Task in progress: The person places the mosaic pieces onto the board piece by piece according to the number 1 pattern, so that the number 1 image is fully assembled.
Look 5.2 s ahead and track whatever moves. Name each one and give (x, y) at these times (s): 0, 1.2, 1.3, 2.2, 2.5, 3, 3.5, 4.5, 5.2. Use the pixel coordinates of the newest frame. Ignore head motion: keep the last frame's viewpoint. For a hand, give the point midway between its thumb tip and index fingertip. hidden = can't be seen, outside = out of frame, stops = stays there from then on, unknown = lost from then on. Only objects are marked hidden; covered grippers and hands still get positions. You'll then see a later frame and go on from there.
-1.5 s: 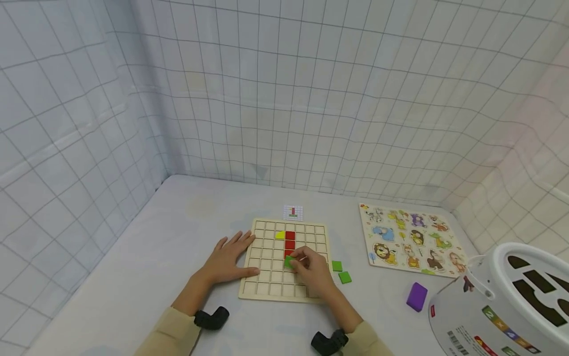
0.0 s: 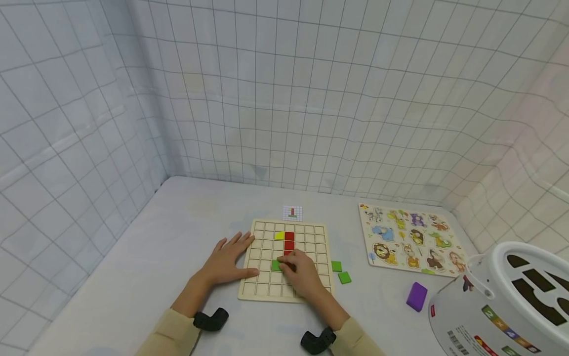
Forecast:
green square mosaic tile: (336, 266) hidden hidden (336, 266) (336, 266) (336, 265) (324, 260) (296, 263) (288, 266)
right hand: (269, 262) (299, 264) (305, 262) (328, 264) (329, 265) (330, 261) (317, 256) (289, 257) (279, 262)

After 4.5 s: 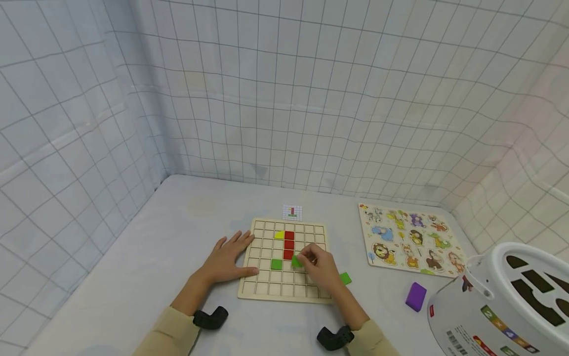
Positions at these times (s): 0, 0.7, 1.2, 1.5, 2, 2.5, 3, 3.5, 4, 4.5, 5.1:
right hand: (289, 256) (279, 261) (280, 261) (280, 262) (280, 262) (285, 262) (306, 266) (326, 269) (334, 271) stops

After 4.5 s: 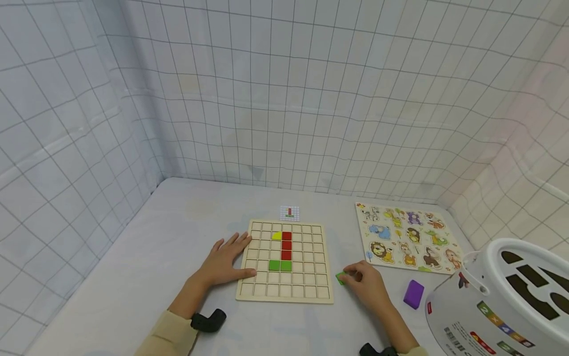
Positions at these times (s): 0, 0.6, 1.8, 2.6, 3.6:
green square mosaic tile: (341, 278) (337, 275) (312, 265) (300, 265) (297, 267)
right hand: (332, 274) (328, 271) (302, 259) (289, 260) (286, 263)

